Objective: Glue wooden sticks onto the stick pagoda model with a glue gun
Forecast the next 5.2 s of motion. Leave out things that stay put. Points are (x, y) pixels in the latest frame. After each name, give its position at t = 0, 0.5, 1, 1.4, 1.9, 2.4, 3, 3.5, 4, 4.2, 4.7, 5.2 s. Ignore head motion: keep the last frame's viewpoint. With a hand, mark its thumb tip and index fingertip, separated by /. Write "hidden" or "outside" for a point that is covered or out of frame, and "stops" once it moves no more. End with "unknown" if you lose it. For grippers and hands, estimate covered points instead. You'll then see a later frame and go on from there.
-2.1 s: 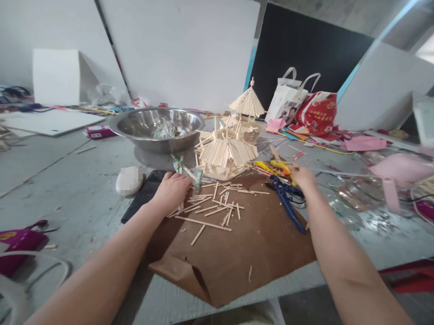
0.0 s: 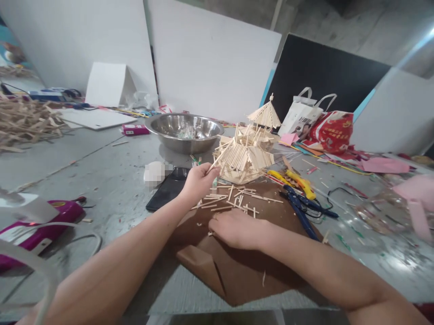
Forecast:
long wooden stick: (220, 157) (245, 161) (253, 160) (258, 175) (259, 177) (258, 176) (256, 180) (258, 195) (261, 211) stops
short wooden stick: (211, 234) (226, 206) (237, 184) (245, 169) (245, 168) (244, 165) (244, 166) (244, 165) (244, 165) hidden hidden hidden
left hand: (219, 169)/(215, 179) (244, 174)/(240, 184) (249, 170)/(245, 182) (242, 178)/(241, 182) (239, 179)/(240, 181) (238, 177)/(239, 180) (241, 179)/(238, 185) (244, 181)/(238, 194) (248, 169)/(245, 177) (247, 167)/(242, 176) stops
right hand: (215, 231)/(216, 234) (251, 160)/(254, 161) (249, 158)/(251, 160) (256, 161)/(257, 162) (257, 167)/(249, 160) (255, 169)/(245, 160) (253, 167)/(246, 160) stops

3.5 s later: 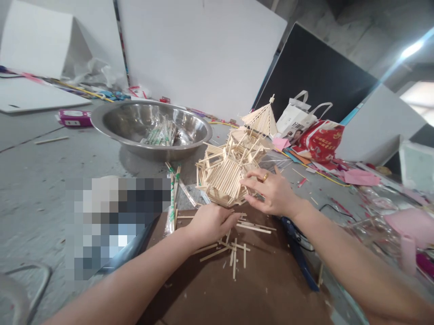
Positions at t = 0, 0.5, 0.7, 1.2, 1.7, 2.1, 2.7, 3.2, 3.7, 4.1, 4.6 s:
blue ratchet cutter: (297, 242) (297, 242) (297, 242) (297, 242) (297, 242) (297, 242) (297, 242) (297, 242) (297, 242) (306, 231) (327, 206)
long wooden stick: (252, 227) (255, 247) stops
short wooden stick: (238, 191) (238, 191) hidden hidden hidden hidden hidden (246, 200) (246, 201) (259, 214) (270, 231)
left hand: (238, 214)/(227, 229) (243, 199)/(238, 208) (243, 196)/(236, 206) (242, 197)/(235, 205) (241, 200)/(233, 206) (240, 201)/(235, 205) (240, 201)/(236, 205) (240, 197)/(238, 203) (246, 210)/(240, 217) (256, 225)/(251, 230) (265, 235)/(265, 244)
right hand: (248, 196)/(241, 184) (248, 195)/(240, 184) (248, 195)/(241, 183) (247, 195)/(240, 182) (248, 195)/(240, 182) (248, 196)/(240, 183) (248, 195)/(241, 182) (256, 193)/(251, 177) (291, 219)/(297, 226) (295, 235)/(301, 238) (304, 217)/(303, 207)

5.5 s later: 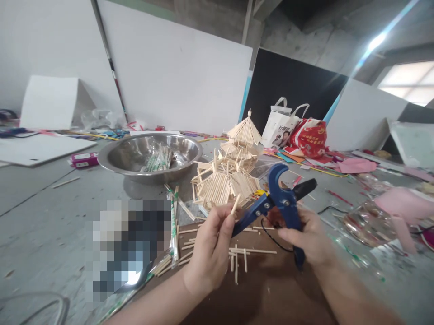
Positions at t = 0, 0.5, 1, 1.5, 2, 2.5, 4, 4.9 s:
blue ratchet cutter: (281, 204) (287, 207) (285, 209) (273, 212) (255, 213) (252, 218) (257, 211) (251, 218)
short wooden stick: (235, 206) (240, 207) (253, 230) (248, 231) (237, 216) stops
left hand: (229, 221)/(236, 222) (233, 220)/(235, 228) (247, 232)/(243, 246) (249, 235)/(249, 243) (235, 220)/(236, 229) (236, 223)/(242, 226) (236, 219)/(238, 226) (239, 224)/(241, 229)
right hand: (279, 231)/(273, 218) (278, 232)/(262, 209) (262, 222)/(259, 215) (258, 224)/(257, 219) (256, 226)/(252, 205) (261, 232)/(251, 212) (259, 219)/(257, 207) (260, 229)/(253, 214)

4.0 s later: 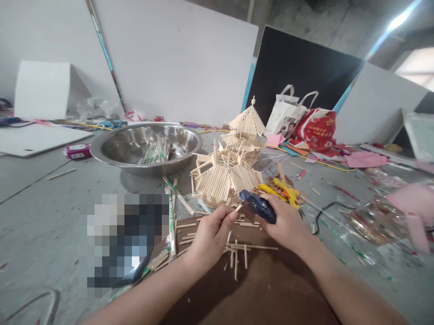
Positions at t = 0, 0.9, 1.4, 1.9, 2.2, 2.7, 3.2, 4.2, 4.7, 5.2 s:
yellow hot glue gun: (286, 191) (286, 191) (286, 191) (286, 191) (286, 191) (285, 190) (298, 185) (253, 173) (248, 173) (246, 177)
blue ratchet cutter: (258, 207) (252, 214) (253, 216) (259, 239) (244, 253) (258, 260) stops
short wooden stick: (237, 210) (239, 213) (232, 204) (225, 196) (232, 201) (231, 201) (235, 203) (229, 198) (228, 196) (225, 194)
left hand: (235, 216)/(237, 223) (239, 221)/(241, 226) (238, 222)/(240, 227) (228, 204)/(229, 203) (234, 209)/(231, 223) (233, 209)/(232, 220) (235, 211)/(234, 218) (232, 208)/(229, 216) (230, 206)/(229, 214) (227, 204)/(226, 211)
right hand: (260, 215)/(258, 202) (261, 225)/(254, 209) (259, 226)/(258, 219) (269, 251)/(261, 233) (251, 291)/(239, 244) (284, 193)/(292, 194) (298, 193)/(301, 194) (261, 185)/(260, 181) (257, 186)/(252, 179) (257, 190)/(252, 182)

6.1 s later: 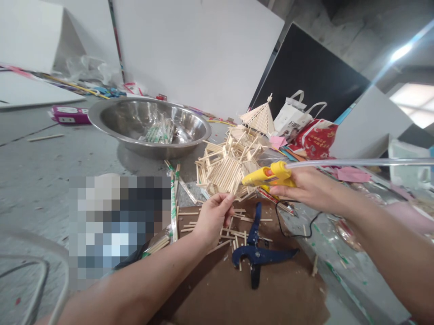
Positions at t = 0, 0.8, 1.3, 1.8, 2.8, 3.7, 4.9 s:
yellow hot glue gun: (271, 176) (277, 169) (275, 171) (274, 170) (276, 170) (272, 180) hidden
left hand: (235, 195)/(231, 203) (239, 195)/(239, 202) (239, 195)/(237, 202) (239, 195)/(235, 202) (239, 197)/(235, 203) (237, 202)/(235, 200) (237, 205)/(237, 204)
right hand: (272, 190)/(266, 185) (276, 183)/(271, 176) (274, 186)/(268, 181) (274, 185)/(268, 180) (276, 184)/(268, 178) (272, 193)/(265, 187) unknown

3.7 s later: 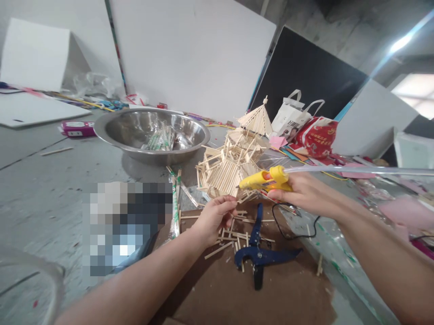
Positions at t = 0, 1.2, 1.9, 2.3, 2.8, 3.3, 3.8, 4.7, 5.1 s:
yellow hot glue gun: (268, 181) hidden (332, 172) (329, 176) stops
left hand: (237, 204)/(235, 202) (238, 206)/(238, 206) (195, 228)/(198, 231) (187, 231)/(186, 235) (186, 216)/(186, 215) (175, 211)/(177, 213) (185, 212)/(182, 214) (206, 207)/(200, 215) (205, 216)/(208, 215)

